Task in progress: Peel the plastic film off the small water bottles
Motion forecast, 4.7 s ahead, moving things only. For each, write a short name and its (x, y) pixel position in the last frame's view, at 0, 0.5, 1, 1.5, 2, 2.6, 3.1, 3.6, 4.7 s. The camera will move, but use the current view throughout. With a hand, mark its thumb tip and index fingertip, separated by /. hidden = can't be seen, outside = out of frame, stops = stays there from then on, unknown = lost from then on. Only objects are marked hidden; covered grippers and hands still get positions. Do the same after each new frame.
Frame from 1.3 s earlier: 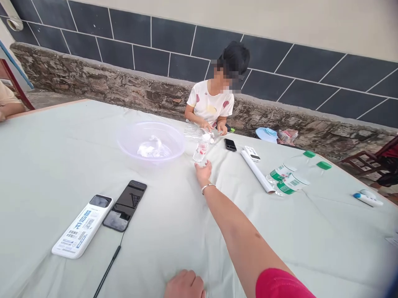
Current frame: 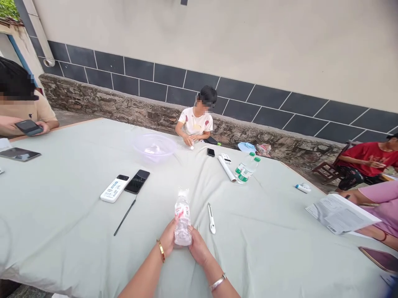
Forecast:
small water bottle with red label: (182, 220) (175, 221) (176, 223) (174, 222) (174, 222) (180, 226) (181, 228) (180, 229) hidden
white utility knife: (211, 219) (210, 217) (203, 211) (198, 224) (211, 217) (209, 223) stops
clear plastic film: (182, 219) (175, 219) (176, 222) (174, 221) (174, 221) (180, 226) (183, 231) (186, 238) (184, 230)
left hand: (178, 216)/(187, 223) (169, 216)/(178, 219) (170, 217)/(176, 216) (168, 216)/(176, 218) (169, 216)/(176, 217) (176, 222)/(181, 222) (181, 224)/(180, 217) (174, 221)/(170, 219) unknown
right hand: (188, 225)/(180, 227) (208, 221)/(212, 217) (209, 220)/(205, 215) (206, 230)/(199, 223) (216, 223)/(212, 219) (182, 218)/(186, 223) (194, 221)/(193, 228) (193, 225)/(194, 232) (198, 225)/(198, 232)

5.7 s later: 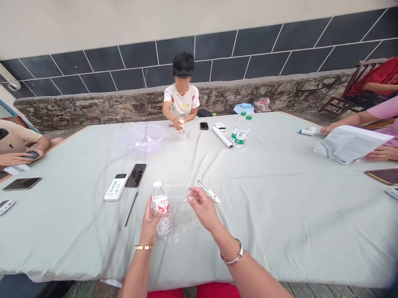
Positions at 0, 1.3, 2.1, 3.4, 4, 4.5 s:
small water bottle with red label: (161, 209) (195, 172) (196, 167) (196, 167) (197, 156) (196, 139)
clear plastic film: (178, 207) (171, 210) (159, 207) (176, 199) (181, 199) (183, 199)
left hand: (163, 208)/(150, 196) (142, 217)/(143, 223) (154, 189)/(153, 187) (173, 190)/(169, 189) (179, 191)/(180, 191) (181, 191)/(183, 192)
right hand: (191, 199)/(191, 192) (190, 180)/(197, 168) (170, 222)/(165, 203) (186, 199)/(184, 190) (196, 166)/(200, 168) (197, 153)/(201, 150)

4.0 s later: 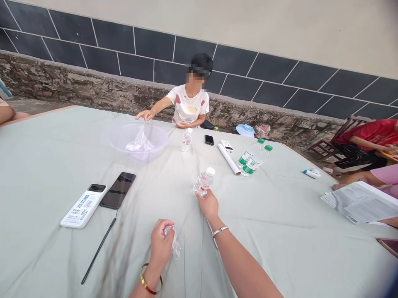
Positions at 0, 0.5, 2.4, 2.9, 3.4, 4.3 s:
small water bottle with red label: (204, 182) (203, 156) (195, 139) (195, 139) hidden hidden
small water bottle with red label: (187, 140) (187, 140) (183, 152) (181, 214) (157, 279) (150, 289)
white utility knife: (212, 234) (212, 234) (212, 234) (212, 234) (210, 226) (185, 247)
clear plastic film: (173, 240) (175, 239) (140, 143) hidden hidden hidden
clear plastic film: (187, 140) (187, 140) (183, 152) (180, 215) (157, 279) (150, 290)
left hand: (172, 227)/(174, 226) (174, 226)/(177, 227) (143, 144)/(142, 142) (164, 223)/(167, 220) (152, 249)/(166, 256) (145, 251)/(162, 253)
right hand: (198, 191)/(202, 194) (200, 171)/(204, 168) (177, 161)/(187, 158) (182, 218)/(175, 220) (205, 241)/(204, 239) (192, 259)/(185, 250)

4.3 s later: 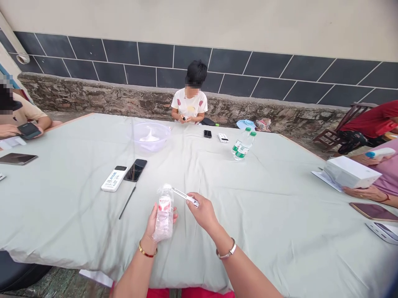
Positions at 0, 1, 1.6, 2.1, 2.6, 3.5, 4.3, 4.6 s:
small water bottle with red label: (164, 214) (174, 211) (174, 213) (174, 211) (173, 203) (174, 204) (163, 204) (150, 206)
white utility knife: (185, 197) (213, 198) stops
clear plastic film: (164, 214) (176, 213) (175, 215) (176, 214) (178, 203) (182, 210) (180, 209) (174, 210)
left hand: (159, 202)/(170, 204) (171, 202)/(172, 204) (171, 204)/(171, 202) (176, 205)/(174, 204) (174, 194)/(167, 194) (177, 200)/(171, 197) (164, 203)/(163, 192) (148, 197)/(146, 192)
right hand: (189, 201)/(185, 198) (190, 206)/(191, 203) (182, 203)/(184, 211) (185, 203)/(185, 208) (187, 201)/(187, 210) (193, 216)/(195, 224) (167, 204)/(173, 194) (176, 220)/(179, 206)

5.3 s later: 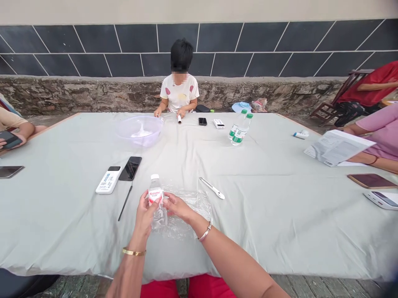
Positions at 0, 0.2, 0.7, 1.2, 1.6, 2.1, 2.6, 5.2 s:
small water bottle with red label: (157, 202) (170, 205) (176, 205) (190, 189) (199, 162) (200, 134) stops
clear plastic film: (185, 212) (185, 212) (196, 217) (191, 223) (179, 200) (172, 205) (168, 198) hidden
left hand: (158, 198)/(149, 190) (163, 201)/(159, 191) (169, 222)/(168, 202) (161, 218)/(164, 220) (151, 213)/(152, 215) (163, 222)/(159, 221) (157, 189)/(154, 190) (195, 217)/(196, 210)
right hand: (161, 201)/(159, 196) (164, 202)/(160, 199) (176, 199)/(172, 201) (186, 184)/(187, 179) (191, 164)/(199, 158) (184, 194)/(183, 173) (174, 214)/(169, 215) (191, 158)/(194, 154)

